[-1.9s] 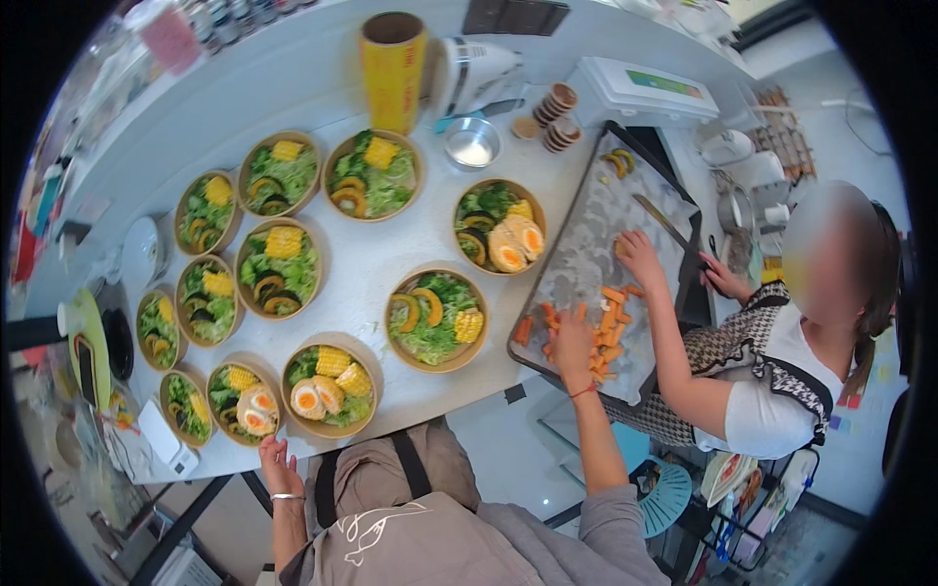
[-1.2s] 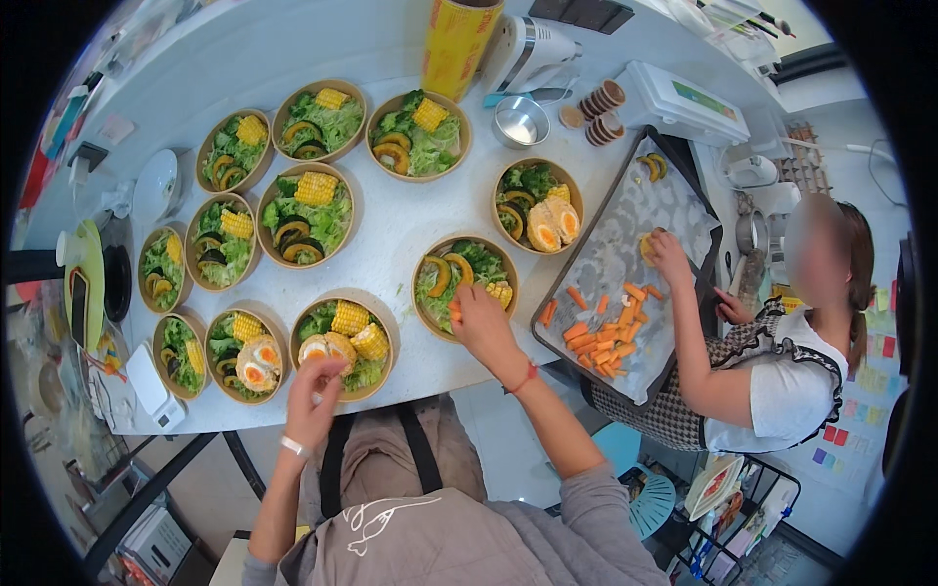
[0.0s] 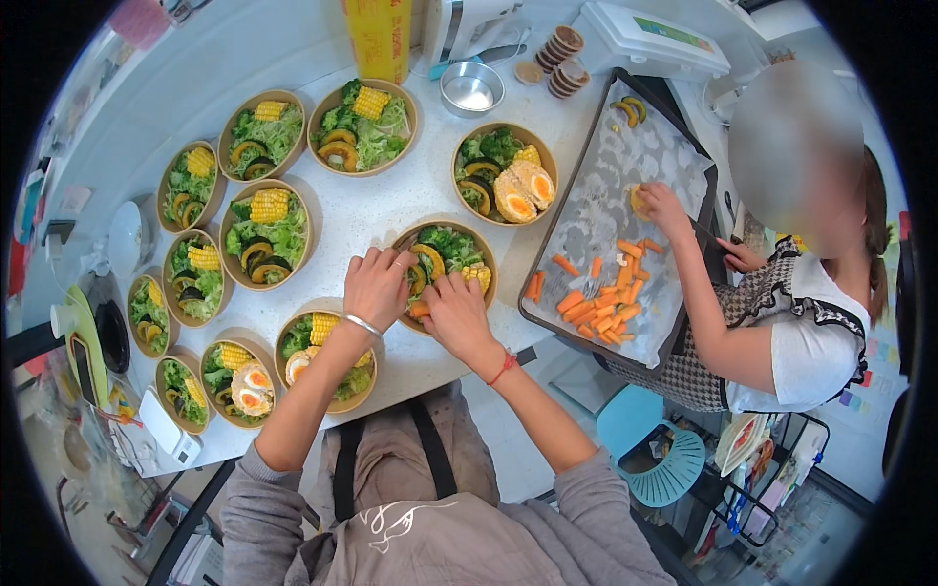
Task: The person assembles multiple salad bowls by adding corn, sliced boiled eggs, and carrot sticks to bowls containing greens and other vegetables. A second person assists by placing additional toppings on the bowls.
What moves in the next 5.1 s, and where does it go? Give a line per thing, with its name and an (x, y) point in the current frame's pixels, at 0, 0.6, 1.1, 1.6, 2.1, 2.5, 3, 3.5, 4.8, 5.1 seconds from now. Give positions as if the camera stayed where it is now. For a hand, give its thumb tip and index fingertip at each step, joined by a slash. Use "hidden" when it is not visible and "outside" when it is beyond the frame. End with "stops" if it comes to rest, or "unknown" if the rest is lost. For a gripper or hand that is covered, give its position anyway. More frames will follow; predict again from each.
roasted carrot stick: hidden hidden hidden (579, 292) (474, 366) (426, 378) (457, 187) (506, 146) stops
roasted carrot stick: (566, 265) (566, 265) (566, 265) (566, 265) (566, 265) (566, 265) (558, 263) (525, 161) (495, 157) (495, 157)
small slice of breaded egg coating: hidden hidden hidden hidden (789, 212) (789, 212) (789, 212) (789, 212) (789, 212) (786, 193)
left hand: (400, 283)/(412, 263) (387, 293)/(393, 273) (409, 322)/(417, 306) (370, 366)/(372, 342) (452, 402)/(444, 366) (422, 387)/(418, 369) (445, 203)/(441, 190) (481, 154)/(483, 146) (395, 257)/(389, 234) (395, 251)/(387, 229)
right hand: (429, 315)/(433, 301) (405, 304)/(406, 295) (576, 320)/(574, 295) (577, 294)/(580, 277) (465, 361)/(470, 340) (531, 302)/(539, 289) (563, 269)/(567, 257) (526, 183)/(527, 174) (759, 239)/(733, 216) (746, 218)/(743, 216)

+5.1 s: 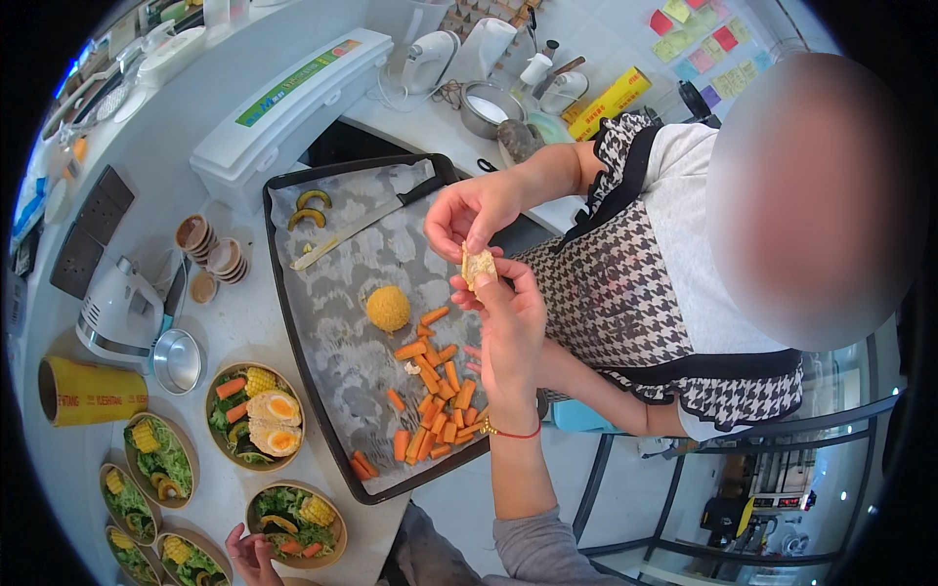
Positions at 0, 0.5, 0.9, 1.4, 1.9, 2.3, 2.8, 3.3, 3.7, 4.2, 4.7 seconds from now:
small slice of breaded egg coating: (478, 268) (476, 296) (467, 296) (561, 181) hidden hidden hidden hidden hidden hidden hidden
left hand: (254, 539)/(238, 525) (267, 543)/(246, 526) (267, 548)/(245, 530) (259, 573)/(235, 558) outside outside outside outside outside outside outside
right hand: (483, 274)/(482, 263) (479, 312)/(485, 296) (482, 302)/(477, 291) (476, 324)/(463, 309) (375, 496)/(363, 479) (365, 498)/(350, 479) (312, 435)/(309, 414) (333, 452)/(327, 428) (377, 458)/(381, 451) (412, 451)/(398, 437) (378, 442)/(377, 421)

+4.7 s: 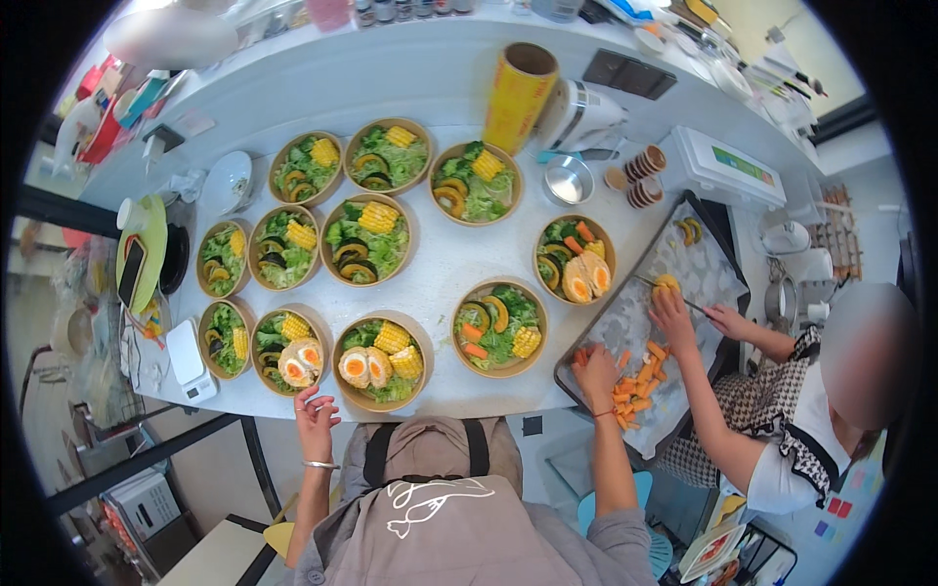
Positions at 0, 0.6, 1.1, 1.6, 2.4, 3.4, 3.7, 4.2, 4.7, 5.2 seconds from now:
paper salad bowl with dark squash slices, broccoli and corn: (366, 239) (366, 239) (366, 239) (366, 239) (366, 239) (366, 239) (366, 239) (366, 239) (368, 239) (322, 317)
pair of thin roasted carrot sticks: (579, 357) (582, 361) (598, 357) (379, 395) (405, 380) stops
thick roasted carrot stick: hidden hidden hidden hidden hidden hidden (599, 388) (599, 390) (595, 389) (371, 342)
left hand: (328, 403)/(315, 388) (329, 400)/(317, 386) (337, 399)/(324, 384) (355, 401)/(347, 387) (344, 405)/(342, 390) (341, 392)/(332, 380) (352, 393)/(338, 383) (352, 336)/(336, 319) (340, 272)/(341, 271) (290, 352)/(298, 313)
right hand: (576, 362)/(592, 353) (583, 365)/(591, 355) (578, 364)/(587, 347) (394, 400)/(387, 391) (435, 404)/(427, 385) (589, 383)/(606, 379) (592, 392)/(617, 384) (592, 391)/(608, 387) (595, 389)/(603, 388) (333, 357)/(344, 339)

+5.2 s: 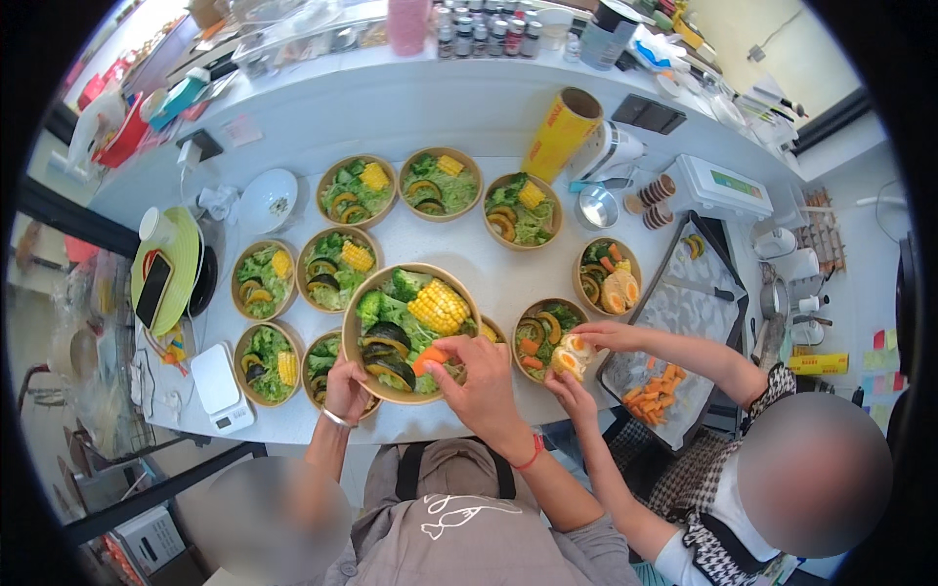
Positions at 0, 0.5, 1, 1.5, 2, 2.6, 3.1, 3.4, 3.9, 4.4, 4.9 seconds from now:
paper salad bowl with two corn pieces and egg halves: (472, 349) (472, 349) (472, 349) (472, 349) (466, 356) (420, 286) stops
paper salad bowl with dark squash slices, broccoli and corn: (412, 333) (363, 374) (335, 375) (345, 368) (359, 367) (374, 370) (437, 356) (560, 362) (566, 343) stops
thick roasted carrot stick: (429, 360) (402, 406) (578, 366) stops
halved breaded boiled egg: (572, 356) (572, 356) (572, 356) (572, 356) (572, 356) (572, 356) (572, 356) (572, 356) (572, 356) (450, 388) (457, 389)
left hand: (362, 372)/(366, 332) (323, 418)/(313, 365) (295, 416)/(293, 372) (300, 407)/(307, 373) (312, 408)/(319, 379) (328, 412)/(333, 375) (381, 390)/(388, 357) (526, 390)/(513, 363) (546, 415)/(534, 398) (439, 409)/(438, 390) (445, 379)/(449, 371)
right hand: (435, 369)/(446, 351) (395, 415)/(394, 399) (420, 428)/(416, 405) (475, 413)/(487, 398) (486, 389)/(495, 379) (577, 354)/(582, 342) (527, 351)/(527, 341) (577, 414)/(577, 402) (581, 404)/(576, 390) (459, 387)/(444, 371) (476, 392)/(455, 381)

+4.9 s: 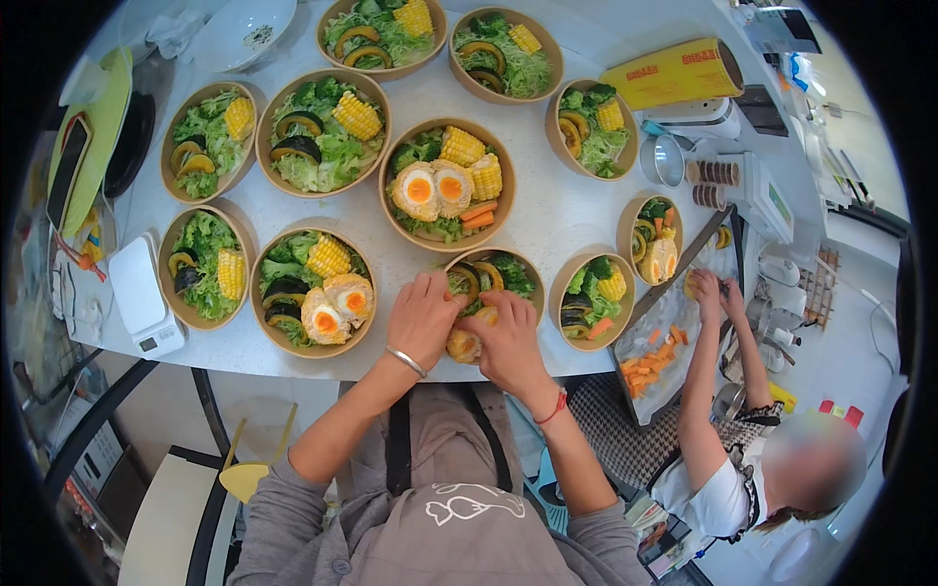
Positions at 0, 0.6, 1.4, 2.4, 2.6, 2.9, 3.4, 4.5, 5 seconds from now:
left hand: (450, 314)/(458, 305) (454, 316)/(453, 313) (452, 308)/(453, 300) (451, 278)/(457, 267) (453, 276)/(459, 264) (457, 277)/(458, 262) (418, 309)/(409, 288) (435, 237)/(444, 193) (534, 147)/(523, 119)
right hand: (489, 341)/(467, 323) (490, 347)/(471, 330) (489, 353)/(471, 335) (494, 274)/(503, 269) (488, 269)/(500, 263) (527, 286)/(537, 279) (500, 355)/(518, 335) (534, 375)/(554, 350) (547, 357)/(553, 352)

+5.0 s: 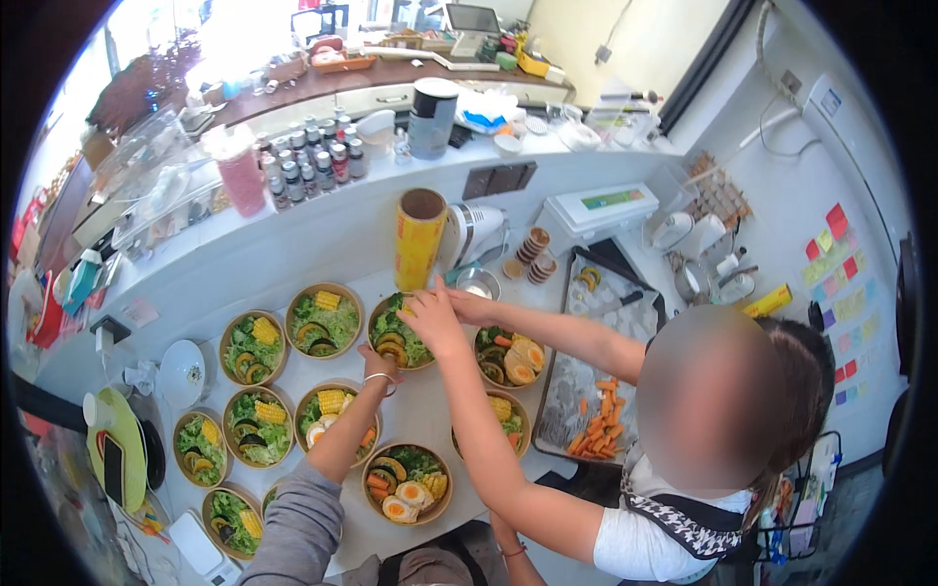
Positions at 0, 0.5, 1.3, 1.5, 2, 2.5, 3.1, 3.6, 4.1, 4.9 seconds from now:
paper salad bowl with dark squash slices, broccoli and corn: (494, 425) (494, 425) (494, 425) (494, 425) (494, 425) (494, 425) (494, 425) (494, 425) (494, 425) (496, 404)
paper salad bowl with large egg halves and broccoli: (510, 353) (510, 353) (510, 353) (510, 353) (507, 351) (510, 341) (497, 344) (403, 389) (354, 438) (308, 476)
left hand: (389, 358)/(372, 344) (386, 380)/(368, 363) (396, 381)/(390, 365) (463, 368)/(454, 361) (470, 364)/(466, 362) (472, 365)/(475, 357) (444, 383)/(451, 371) (350, 446)/(358, 425) (320, 501)/(320, 466) (299, 541)/(296, 503)
right hand: (493, 486)/(499, 479) (512, 462)/(519, 461) (509, 471)/(503, 473) (496, 471)/(494, 472) (496, 479)/(493, 482) (506, 460)/(517, 455) (508, 457)/(519, 452) (495, 451)/(509, 445) (495, 448)/(504, 443) (487, 444)/(480, 438)

